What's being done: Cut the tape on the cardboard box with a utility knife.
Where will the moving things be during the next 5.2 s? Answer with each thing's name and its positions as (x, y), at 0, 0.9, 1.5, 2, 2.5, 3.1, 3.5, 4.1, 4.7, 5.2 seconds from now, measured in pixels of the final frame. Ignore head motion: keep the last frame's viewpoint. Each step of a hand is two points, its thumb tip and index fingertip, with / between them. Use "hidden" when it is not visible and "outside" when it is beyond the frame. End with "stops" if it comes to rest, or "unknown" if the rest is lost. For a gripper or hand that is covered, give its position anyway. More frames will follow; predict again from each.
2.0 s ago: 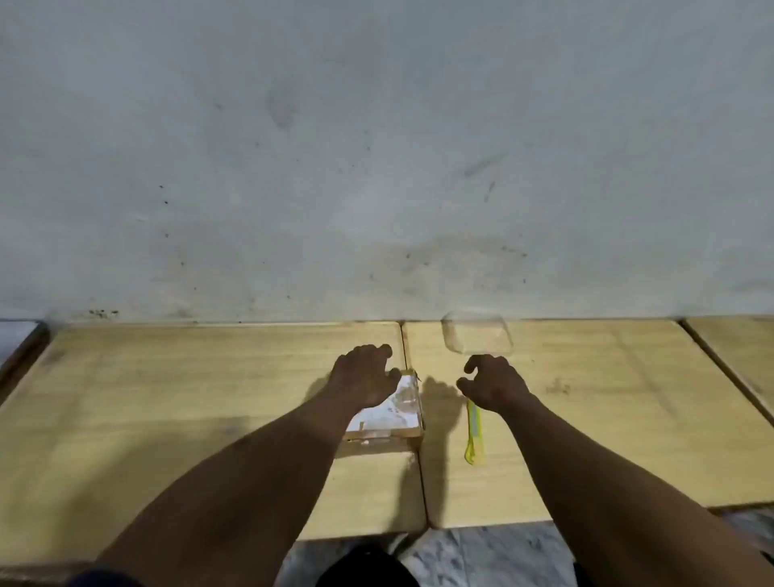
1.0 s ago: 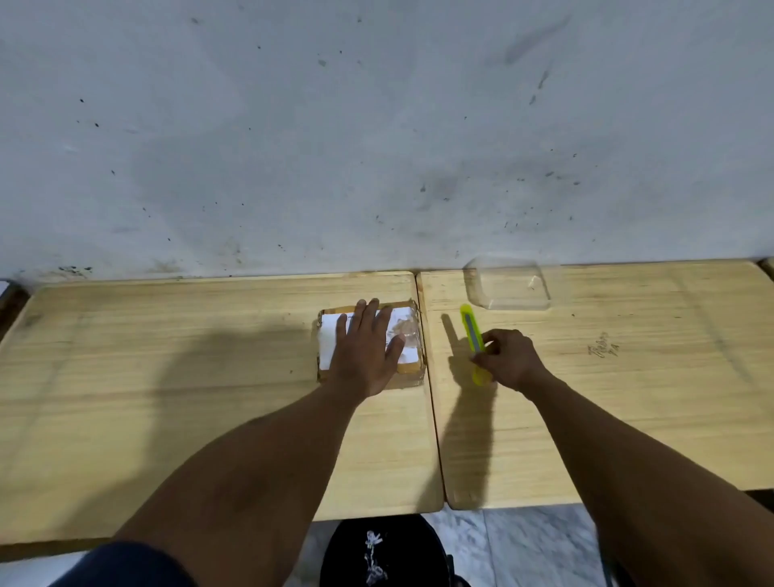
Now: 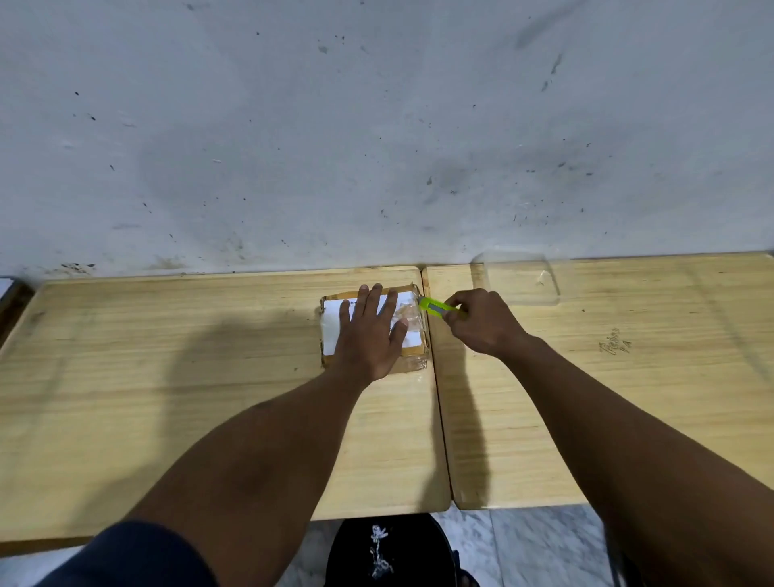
cardboard box with white label: (374, 328) (374, 327) (374, 329) (375, 328) (374, 331) (376, 328) (397, 314) stops
yellow-green utility knife: (455, 315) (447, 316) (448, 326) (450, 340) (452, 364) (492, 356) (478, 343) (468, 336) stops
left hand: (400, 320)/(391, 292) (400, 318)/(390, 288) (401, 319)/(393, 289) (401, 318)/(392, 288) (399, 319)/(392, 291) (381, 332)/(393, 308) (413, 315)/(404, 293) (411, 316)/(403, 297) (416, 304)/(408, 284) (412, 304)/(408, 280)
right hand: (449, 312)/(446, 311) (441, 315)/(444, 323) (445, 330)/(449, 330) (443, 336)/(443, 347) (447, 367)/(451, 375) (491, 352)/(485, 345) (475, 338)/(468, 325) (465, 328)/(458, 315) stops

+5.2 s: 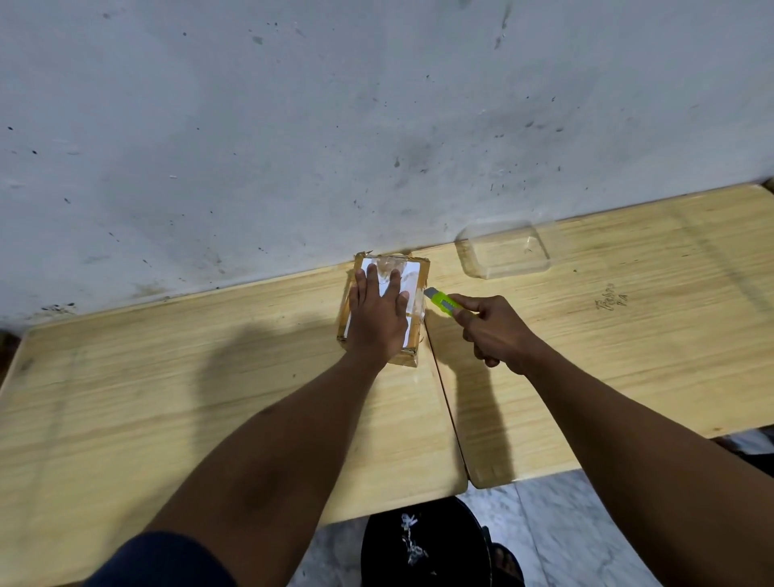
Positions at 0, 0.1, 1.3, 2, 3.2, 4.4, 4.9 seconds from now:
cardboard box with white label: (385, 307) (384, 307) (385, 310) (380, 314) (390, 325) stops
yellow-green utility knife: (457, 311) (458, 312) (457, 356) (493, 328) (470, 323) (462, 330) (464, 345)
left hand: (400, 292)/(392, 268) (400, 292)/(392, 268) (402, 294)/(394, 268) (398, 308)/(377, 287) (415, 307)/(391, 278) stops
right hand: (456, 308)/(450, 291) (457, 309)/(450, 292) (457, 346)/(441, 332) (489, 328)/(479, 315) (470, 322)/(460, 289) (478, 332)/(455, 320) (477, 347)/(453, 327)

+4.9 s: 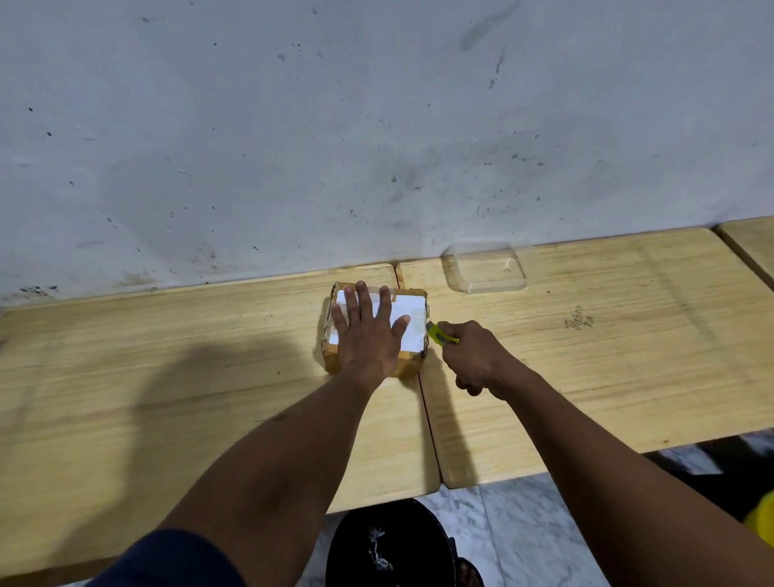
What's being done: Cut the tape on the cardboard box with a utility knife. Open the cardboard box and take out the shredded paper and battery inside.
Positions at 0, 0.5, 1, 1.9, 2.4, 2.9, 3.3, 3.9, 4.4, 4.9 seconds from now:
cardboard box with white label: (376, 329) (376, 328) (377, 329) (376, 326) (375, 334) (335, 329) (338, 326) (340, 324) (342, 309) (340, 285)
yellow-green utility knife: (450, 340) (452, 352) (451, 358) (486, 354) (478, 359) (470, 364) stops
left hand: (401, 315)/(381, 285) (401, 315)/(381, 285) (401, 314)/(380, 286) (437, 329)/(383, 286) (394, 376)/(388, 304) (276, 332)/(272, 321) (287, 305)/(303, 311) (269, 294)/(299, 296) (293, 289)/(283, 273) (291, 262)/(285, 251)
right hand: (458, 352)/(437, 333) (456, 362)/(435, 336) (457, 368)/(434, 342) (481, 355)/(476, 345) (423, 313)/(423, 291) (330, 385)/(305, 362) (360, 355)/(359, 304) (354, 265)/(375, 260) (344, 296)/(365, 246) (341, 272)/(364, 223)

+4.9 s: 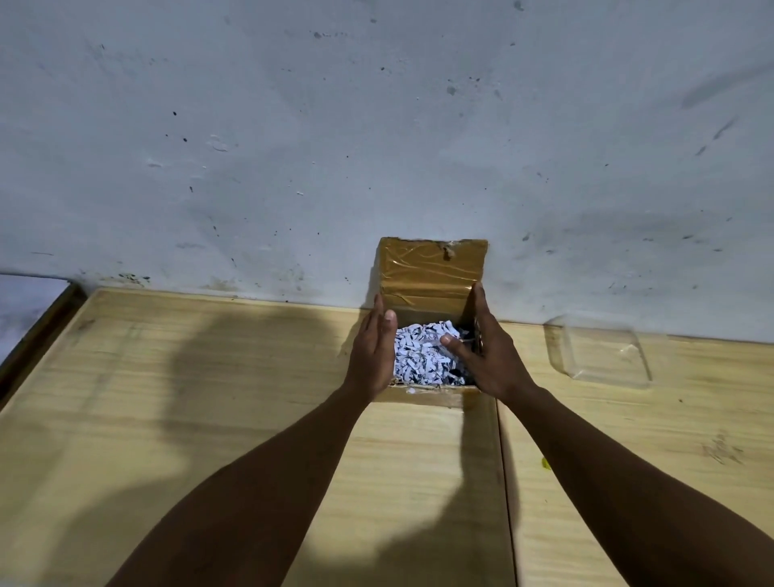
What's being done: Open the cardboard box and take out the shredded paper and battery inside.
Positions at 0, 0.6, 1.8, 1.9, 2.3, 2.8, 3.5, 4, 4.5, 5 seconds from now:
cardboard box with white label: (431, 341) (431, 341) (429, 348) (428, 351) (428, 375) stops
white shredded paper: (429, 353) (410, 361) (419, 346) (419, 357) (415, 467) (422, 507) (443, 508) (421, 507) (423, 515) (409, 524)
left hand: (390, 311)/(381, 292) (388, 312)/(380, 293) (378, 303)/(376, 290) (379, 310)/(377, 295) (392, 425)/(383, 396) (397, 475)/(393, 445) (433, 510)/(428, 472) (368, 469)/(373, 421) (383, 508)/(384, 461) (397, 488)/(394, 443)
right hand: (443, 333)/(478, 281) (417, 377)/(410, 343) (404, 365)/(398, 315) (401, 377)/(395, 323) (395, 499)/(398, 421) (408, 550)/(404, 452) (453, 518)/(458, 477) (488, 480)/(484, 432) (483, 517)/(474, 511) (457, 545)/(433, 520)

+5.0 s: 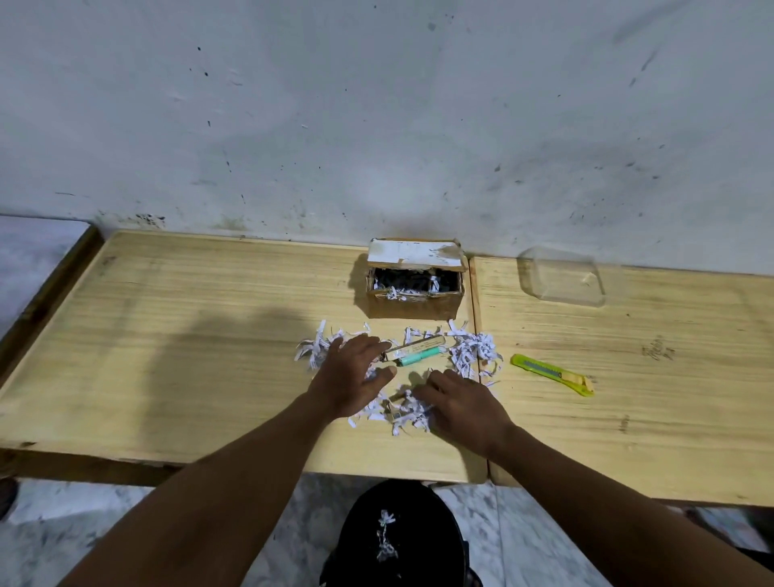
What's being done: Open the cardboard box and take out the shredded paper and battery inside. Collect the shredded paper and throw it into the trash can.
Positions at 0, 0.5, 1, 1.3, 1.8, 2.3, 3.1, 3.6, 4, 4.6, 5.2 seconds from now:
white shredded paper: (400, 397) (386, 400) (383, 406) (385, 407) (388, 398) (388, 398) (388, 398) (388, 398) (388, 398) (388, 398) (386, 392)
bunch of green batteries with cardboard sleeves: (417, 355) (417, 355) (409, 362) (407, 361) (419, 358) (417, 347) (407, 354) (411, 330) (588, 332) (619, 359) (628, 373)
left hand: (390, 369)/(388, 343) (382, 373)/(376, 345) (379, 367)/(375, 339) (379, 363)/(374, 337) (377, 359)/(373, 335) (379, 356)/(371, 329) (374, 361)/(363, 333) (380, 362)/(363, 332) (396, 360)/(379, 329) (399, 357)/(383, 328) (346, 331)/(333, 307)
right hand: (438, 411)/(420, 394) (437, 418)/(430, 413) (436, 383)/(407, 375) (420, 395)/(400, 373) (426, 384)/(423, 347) (425, 364)/(422, 333) (409, 371)/(408, 340) (425, 346)/(406, 317) (594, 358)/(591, 340) (600, 364)/(640, 345) (473, 329)/(476, 309)

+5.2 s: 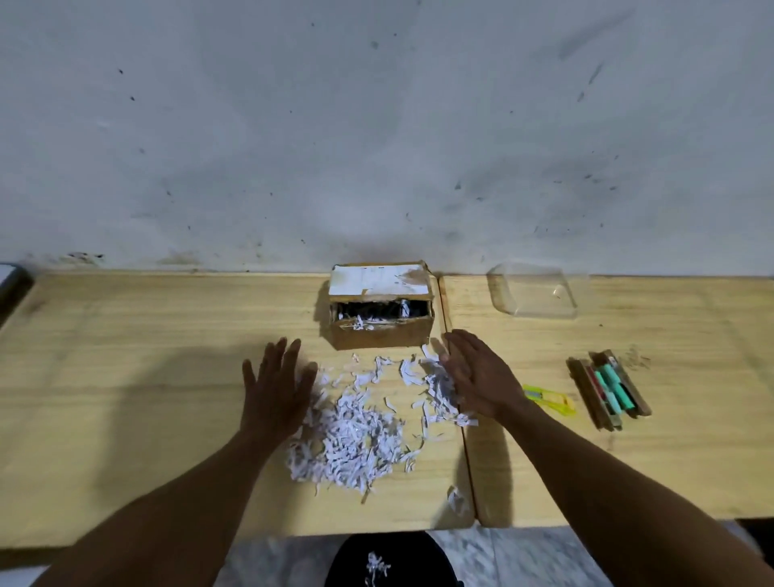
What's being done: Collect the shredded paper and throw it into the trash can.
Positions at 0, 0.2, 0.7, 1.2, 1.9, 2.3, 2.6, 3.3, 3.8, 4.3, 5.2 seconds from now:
white shredded paper: (360, 428) (358, 431) (367, 435) (372, 429) (379, 407) (381, 404) (383, 399) (381, 404) (396, 472) outside outside
left hand: (309, 368)/(295, 342) (318, 380)/(302, 354) (367, 382)/(356, 356) (346, 498)/(346, 390) (369, 478)/(349, 368) (379, 455)/(360, 353) (378, 430)/(367, 370) (354, 426)/(351, 404) (377, 493)/(365, 481) outside outside
right hand: (446, 355)/(448, 332) (424, 364)/(426, 348) (398, 372)/(394, 351) (442, 512)/(433, 398) (413, 473)/(419, 368) (389, 446)/(392, 354) (388, 426)/(384, 371) (394, 429)/(385, 393) (399, 500)/(409, 485) outside outside

